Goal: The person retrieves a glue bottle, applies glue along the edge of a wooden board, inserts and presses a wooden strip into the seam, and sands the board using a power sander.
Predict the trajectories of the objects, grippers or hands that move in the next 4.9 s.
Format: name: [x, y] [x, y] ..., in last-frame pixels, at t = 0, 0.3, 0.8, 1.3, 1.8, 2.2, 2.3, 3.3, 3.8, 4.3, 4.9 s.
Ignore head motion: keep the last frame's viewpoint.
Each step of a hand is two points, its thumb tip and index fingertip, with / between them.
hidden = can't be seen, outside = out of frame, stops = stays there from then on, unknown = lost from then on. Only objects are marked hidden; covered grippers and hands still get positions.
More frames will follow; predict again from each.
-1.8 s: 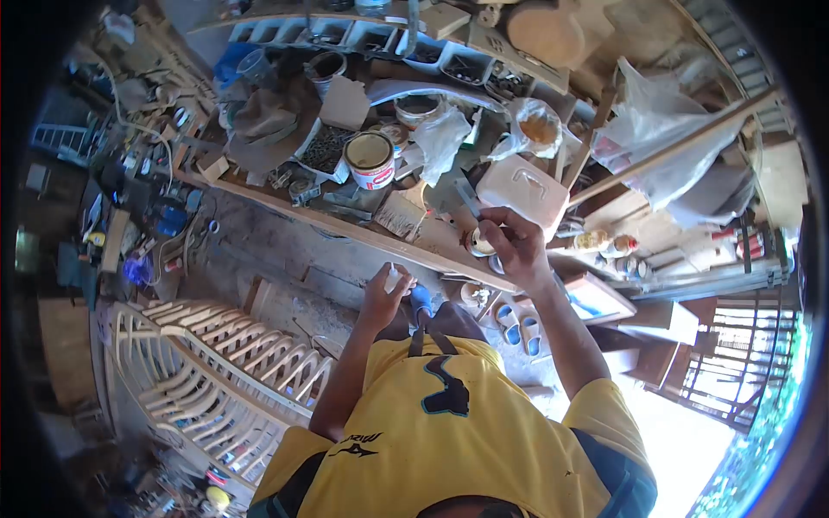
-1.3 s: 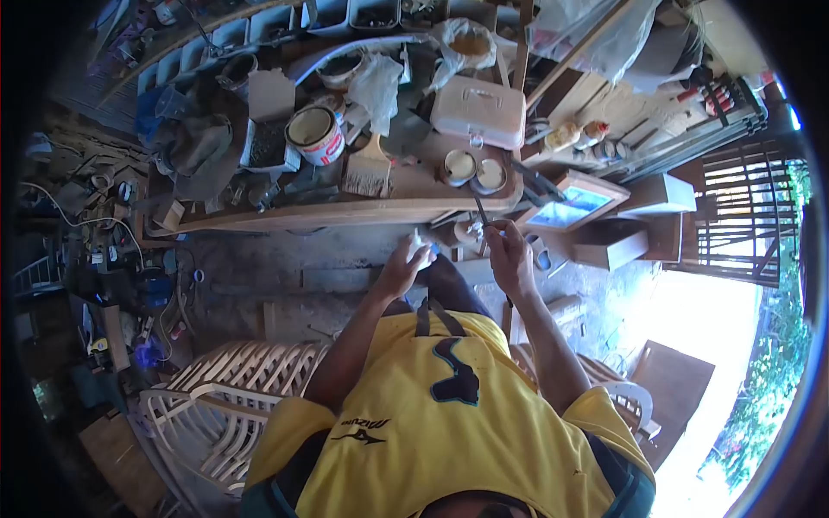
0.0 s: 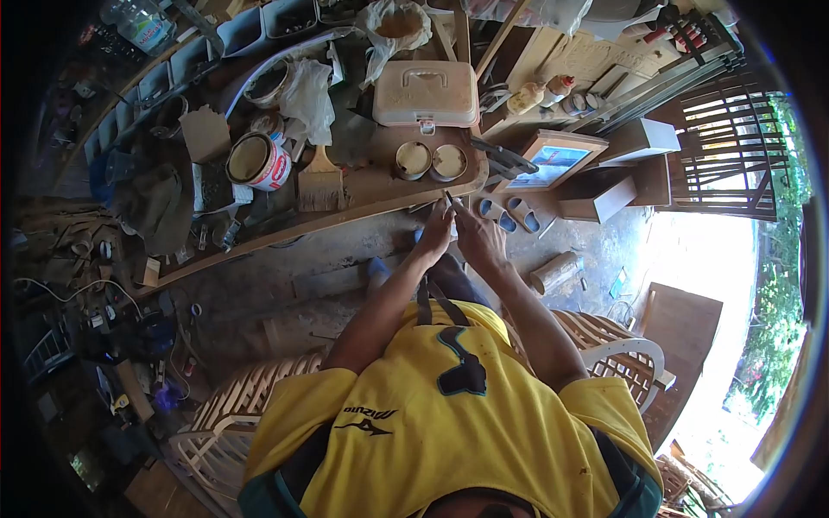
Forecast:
small white glue bottle: [451, 229] [453, 226] [455, 223] [455, 222] [455, 221] [454, 221] [455, 221] [396, 232] [425, 241] [526, 245] [669, 250]
thin metal blade: [452, 202] [452, 200] [452, 199] [452, 199] [452, 199] [451, 197] [451, 198] [392, 136] [472, 231] [553, 235] [692, 256]
left hand: [452, 207]/[458, 207] [456, 202]/[461, 203] [454, 205]/[461, 205] [455, 205]/[461, 205] [456, 206]/[460, 203] [454, 203]/[460, 208] [454, 203]/[459, 206] [403, 234]/[403, 222] [434, 248]/[433, 232] [537, 256]/[534, 233] [670, 258]/[670, 246]
right hand: [458, 218]/[455, 202] [460, 220]/[456, 204] [459, 218]/[455, 202] [461, 218]/[456, 203] [462, 214]/[454, 201] [465, 212]/[458, 205] [463, 207]/[454, 199] [416, 137]/[415, 131] [478, 212]/[486, 210] [565, 251]/[565, 237] [692, 264]/[694, 258]

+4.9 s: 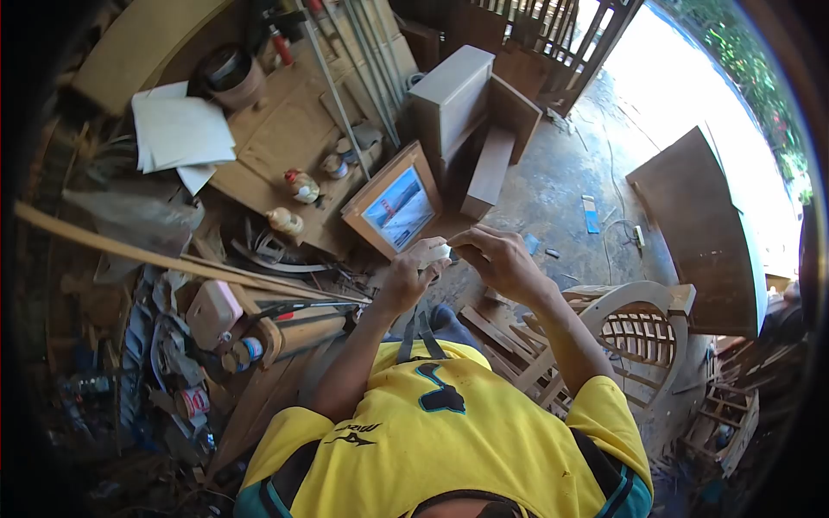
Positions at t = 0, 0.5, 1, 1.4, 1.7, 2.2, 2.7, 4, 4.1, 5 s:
small white glue bottle: [438, 254] [475, 210] [535, 157] [561, 155] [567, 182] [572, 195] [634, 141] [669, 70] [669, 65] [670, 51]
thin metal blade: [449, 243] [582, 280] [574, 237] hidden hidden hidden hidden hidden hidden hidden
small dark folded sandpaper piece: [552, 253] [552, 253] [552, 253] [552, 253] [552, 253] [565, 239] [647, 131] [684, 65] [683, 62] [675, 50]
left hand: [447, 261]/[443, 242] [484, 212]/[481, 203] [544, 161]/[541, 156] [565, 162]/[566, 158] [569, 189]/[570, 184] [574, 199]/[575, 197] [637, 146]/[636, 143] [673, 73]/[671, 73] [672, 68]/[670, 68] [674, 55]/[672, 55]
right hand: [464, 249]/[458, 240] [594, 282]/[592, 278] [573, 233]/[571, 235] [579, 240]/[578, 247] [565, 242]/[567, 251] [567, 239]/[567, 241] [649, 134]/[651, 131] [686, 64]/[684, 66] [684, 61]/[682, 64] [679, 50]/[676, 51]

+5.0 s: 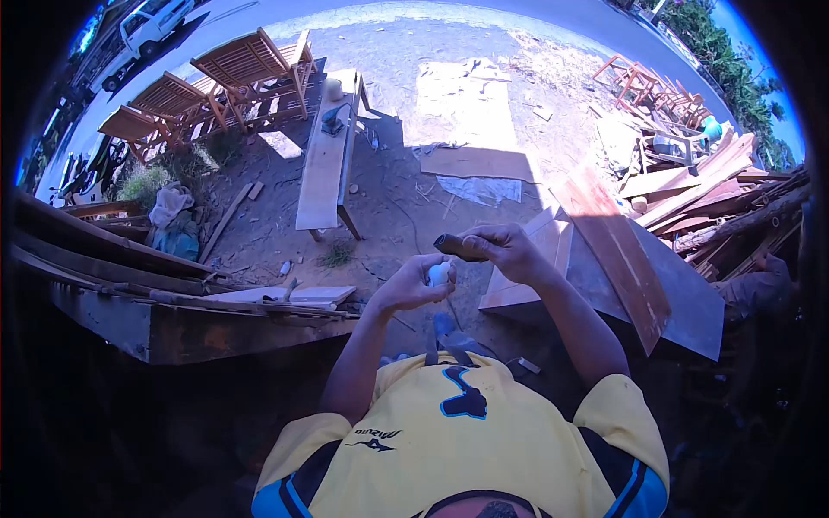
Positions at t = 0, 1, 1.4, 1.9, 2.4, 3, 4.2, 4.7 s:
small white glue bottle: [438, 275] [463, 254] [461, 243] [458, 243] [464, 240] [460, 236] [460, 226] [467, 231]
small dark folded sandpaper piece: [455, 245] [474, 232] [480, 221] [478, 216] [478, 208] [476, 205] [478, 198] [480, 197]
left hand: [457, 291]/[451, 283] [475, 270]/[473, 263] [470, 241]/[462, 229] [476, 240]/[470, 238] [478, 235]/[473, 236] [478, 233]/[469, 233] [481, 225]/[465, 220] [476, 226]/[475, 226]
right hand: [468, 240]/[459, 239] [482, 238]/[475, 235] [482, 224]/[483, 227] [481, 222]/[483, 221] [483, 207]/[485, 211] [486, 205]/[478, 199] [480, 204]/[474, 203] [479, 203]/[477, 206]

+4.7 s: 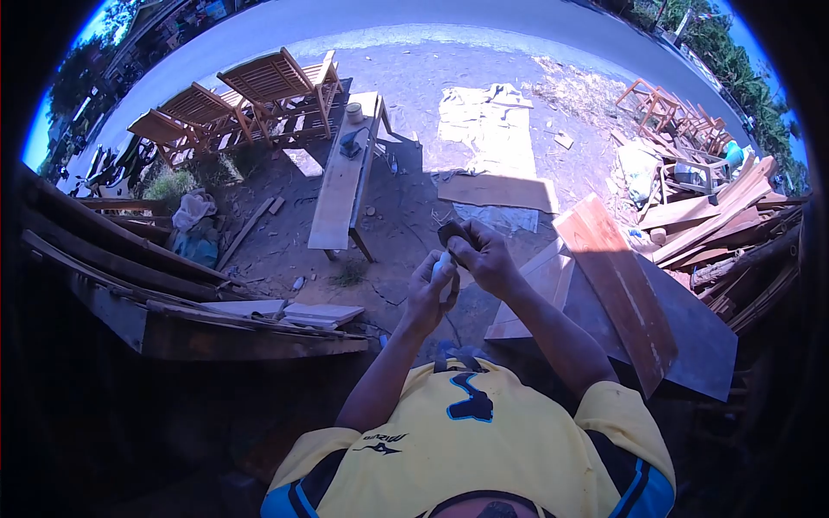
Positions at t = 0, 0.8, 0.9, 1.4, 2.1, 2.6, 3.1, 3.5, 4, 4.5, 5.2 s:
small white glue bottle: [442, 268] [436, 247] [435, 245] [436, 248] [442, 251] [438, 254] [440, 257] [420, 251] [431, 181] [429, 120] [407, 122]
small dark folded sandpaper piece: [453, 236] [455, 231] [457, 224] [456, 234] [458, 229] [454, 227] [455, 249] [483, 213] hidden hidden hidden
left hand: [450, 264]/[452, 263] [441, 249]/[437, 240] [440, 247]/[436, 238] [445, 250]/[434, 240] [449, 252]/[445, 244] [441, 248]/[446, 250] [448, 258]/[437, 249] [425, 249]/[422, 241] [437, 180]/[436, 176] [432, 118]/[433, 119] [411, 122]/[411, 121]
right hand: [451, 241]/[452, 244] [453, 228]/[449, 234] [457, 218]/[452, 219] [455, 230]/[449, 221] [453, 233]/[457, 236] [452, 236]/[454, 232] [452, 233]/[454, 247] [467, 217]/[474, 218] [443, 165]/[442, 155] [439, 103]/[439, 98] [425, 112]/[427, 103]

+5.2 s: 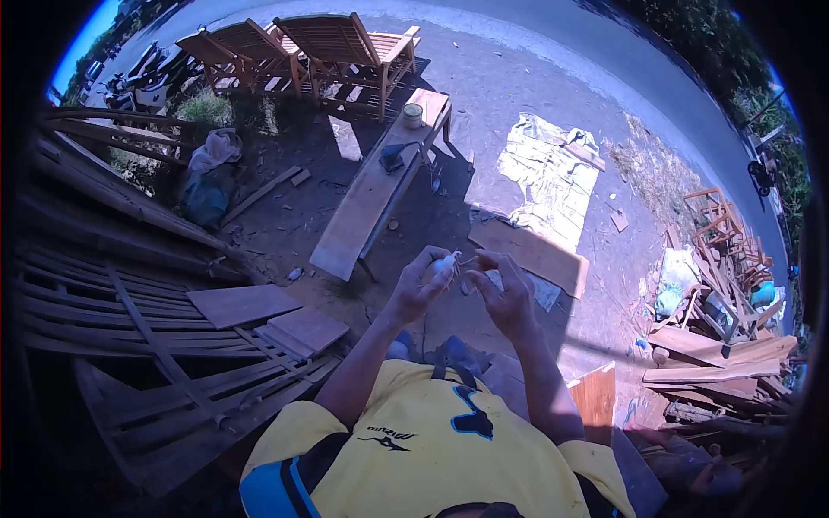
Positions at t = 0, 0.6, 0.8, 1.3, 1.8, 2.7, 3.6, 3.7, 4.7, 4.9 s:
small white glue bottle: [444, 264] [379, 284] [356, 268] [349, 246] [447, 206] [378, 167] [383, 233] [388, 246] [369, 191] [379, 144]
brown wooden board with filler streaks: [595, 404] [595, 404] [595, 404] [595, 404] [595, 404] [595, 404] [561, 457] [557, 454] [366, 431] [345, 333]
left hand: [450, 270]/[451, 261] [383, 287]/[382, 275] [361, 272]/[358, 259] [359, 248]/[352, 234] [452, 208]/[447, 196] [376, 256]/[380, 260] [597, 414]/[602, 404] [598, 416]/[602, 406] [549, 387]/[564, 377] [490, 336]/[511, 345]
right hand: [472, 276]/[482, 257] [386, 274]/[396, 270] [388, 258]/[400, 275] [465, 332]/[475, 339] [442, 224]/[437, 210] [378, 177]/[372, 173] [394, 244]/[381, 247] [401, 253]/[387, 255] [374, 202]/[367, 202] [382, 155]/[373, 154]

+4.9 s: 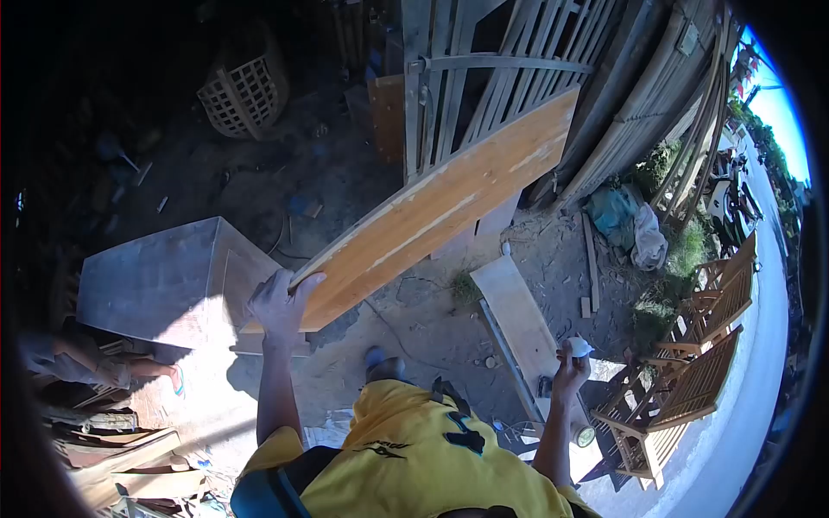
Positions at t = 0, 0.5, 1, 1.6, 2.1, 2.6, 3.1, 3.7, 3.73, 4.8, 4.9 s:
small white glue bottle: [579, 347] [589, 418] [591, 409] [588, 408] [577, 417] [538, 410] [521, 389] [527, 370] [527, 372] [550, 396] [555, 383]
brown wooden board with filler streaks: [427, 214] [568, 307] [577, 323] [585, 337] [560, 340] [551, 328] [570, 332] [564, 333] [562, 333] [577, 330] [573, 331]
left hand: [319, 275]/[294, 286] [475, 288]/[443, 288] [513, 308]/[502, 320] [500, 334]/[492, 352] [495, 327]/[475, 340] [487, 335]/[469, 343] [516, 336]/[516, 332] [542, 342]/[550, 337] [542, 339]/[550, 332] [550, 308]/[553, 301] [547, 311]/[550, 304]
right hand: [567, 343]/[572, 337] [583, 412]/[588, 407] [583, 402]/[593, 396] [581, 402]/[591, 394] [573, 414]/[581, 408] [535, 405]/[542, 405] [520, 383]/[522, 387] [527, 366]/[529, 372] [527, 368]/[528, 374] [548, 395]/[554, 401] [552, 381]/[561, 385]

